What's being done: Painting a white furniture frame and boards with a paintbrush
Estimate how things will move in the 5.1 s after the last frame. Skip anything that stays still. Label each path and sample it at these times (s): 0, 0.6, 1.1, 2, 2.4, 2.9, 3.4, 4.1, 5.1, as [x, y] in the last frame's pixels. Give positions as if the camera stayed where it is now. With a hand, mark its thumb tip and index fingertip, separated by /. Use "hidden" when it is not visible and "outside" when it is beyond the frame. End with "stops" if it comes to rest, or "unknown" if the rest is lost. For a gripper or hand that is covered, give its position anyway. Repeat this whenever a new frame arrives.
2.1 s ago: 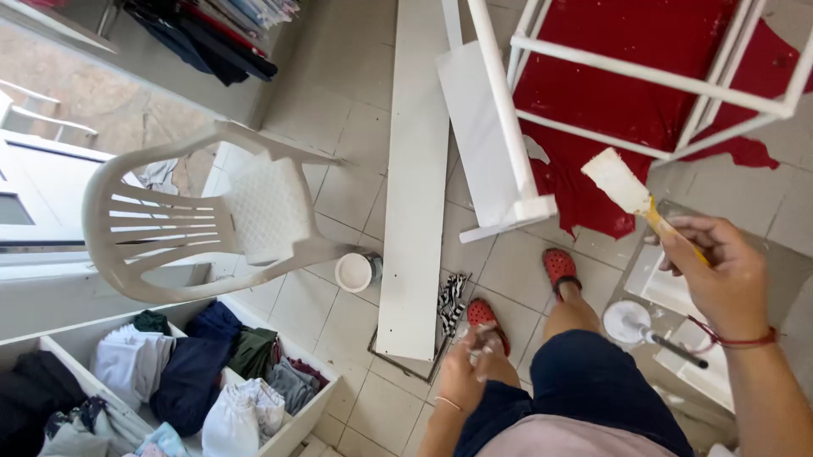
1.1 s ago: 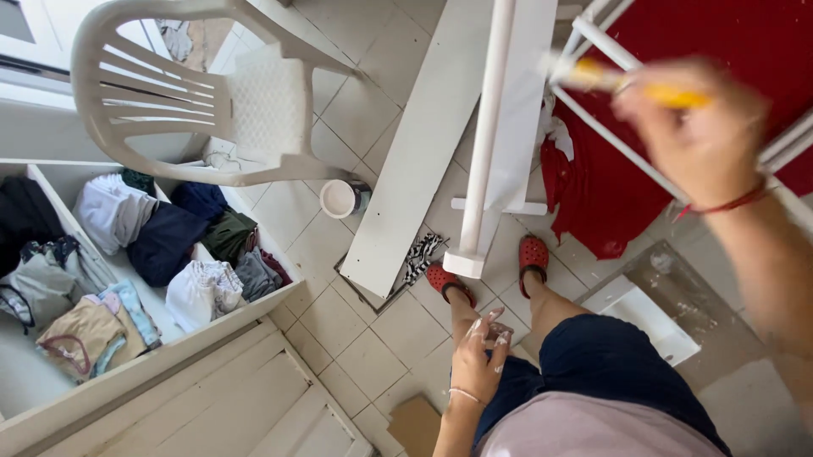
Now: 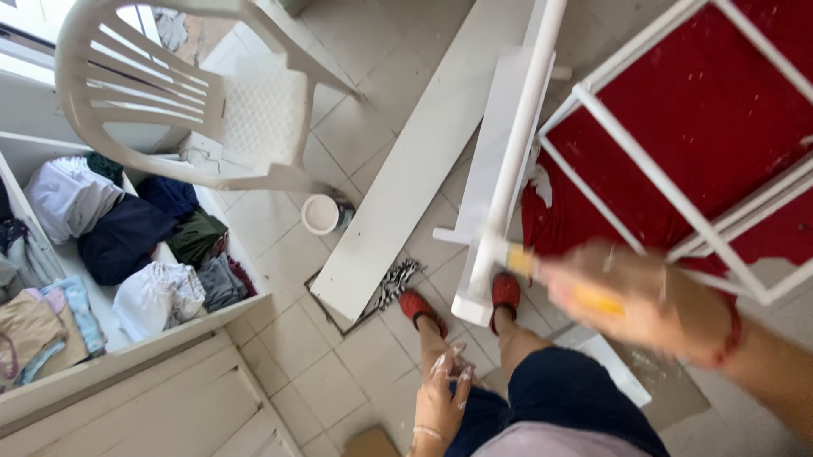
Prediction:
yellow-handled paintbrush: [540, 269] [559, 264] [556, 272] [528, 362] [579, 372] [575, 358] [694, 363] [693, 373] [685, 364]
left hand: [469, 371]/[464, 346] [467, 374]/[464, 348] [471, 385]/[470, 359] [495, 394]/[490, 361] [485, 399]/[482, 372] [492, 398]/[489, 369] [510, 394]/[510, 365] [514, 394]/[514, 366] [510, 388]/[512, 360]
right hand: [560, 307]/[550, 278] [598, 281]/[578, 260] [593, 295]/[581, 268] [550, 384]/[537, 363] [608, 386]/[592, 371] [610, 382]/[601, 367] [732, 378]/[717, 368] [719, 394]/[712, 383] [707, 386]/[702, 370]

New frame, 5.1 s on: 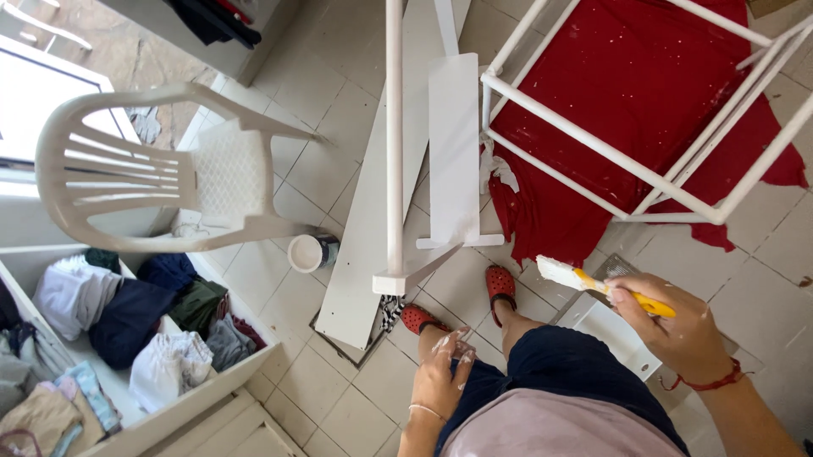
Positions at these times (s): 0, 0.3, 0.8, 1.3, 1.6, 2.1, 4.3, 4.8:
yellow-handled paintbrush: [594, 284] [601, 260] [590, 259] [586, 252] [575, 238] [391, 314] [302, 241] [279, 256]
left hand: [469, 356]/[468, 329] [467, 354]/[463, 329] [465, 352]/[457, 327] [466, 349]/[472, 321] [458, 356]/[460, 322] [384, 375]/[379, 352] unknown
right hand: [616, 298]/[611, 286] [630, 282]/[632, 267] [626, 263]/[622, 264] [618, 261]/[604, 249] [610, 250]/[598, 231] [428, 339]/[408, 305] [306, 238]/[305, 238] [285, 253]/[283, 255]

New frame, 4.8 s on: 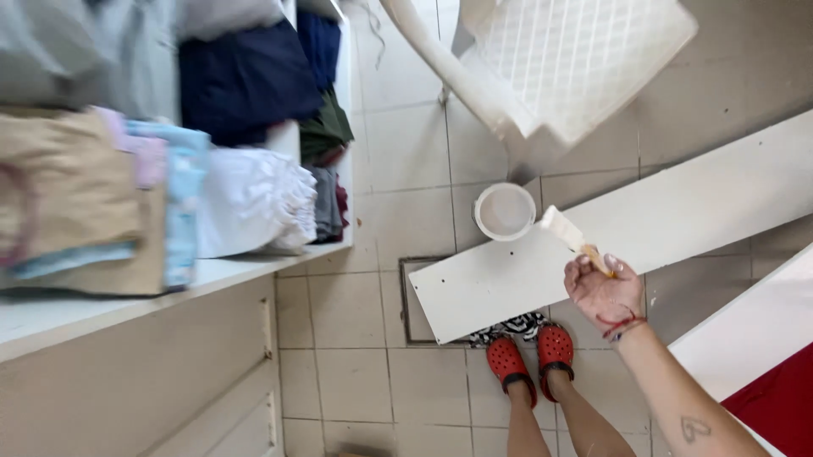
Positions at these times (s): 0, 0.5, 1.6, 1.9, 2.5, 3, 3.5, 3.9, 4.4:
yellow-handled paintbrush: [583, 248] outside hidden hidden hidden hidden hidden hidden hidden
right hand: [608, 260]/[595, 254] outside unknown

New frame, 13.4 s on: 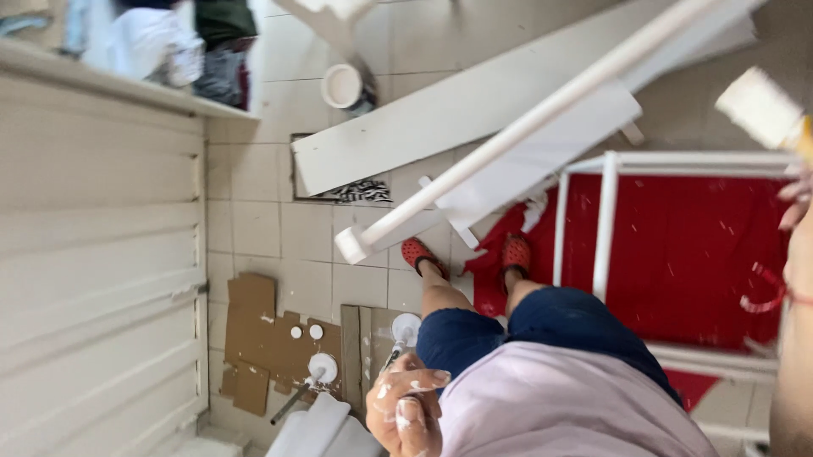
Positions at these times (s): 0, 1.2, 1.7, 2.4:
yellow-handled paintbrush: hidden [497, 226] [360, 242] [386, 196]
left hand: [404, 400]/[444, 380] [262, 437]/[308, 419] [232, 444]/[277, 424] [207, 438]/[247, 421]

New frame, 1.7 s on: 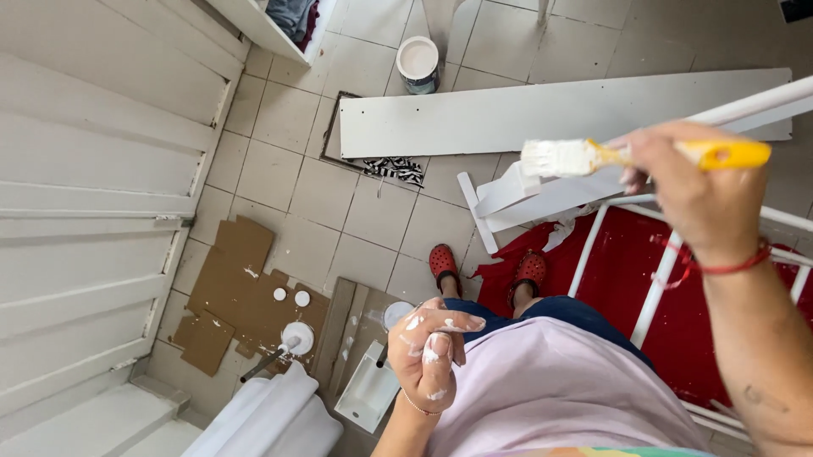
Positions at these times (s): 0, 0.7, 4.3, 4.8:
yellow-handled paintbrush: [616, 156] [633, 122] hidden hidden
left hand: [439, 335]/[473, 330] [381, 329]/[418, 323] [366, 315]/[384, 309] [376, 311]/[388, 307]
right hand: [639, 137]/[618, 152] [643, 100]/[623, 108] unknown

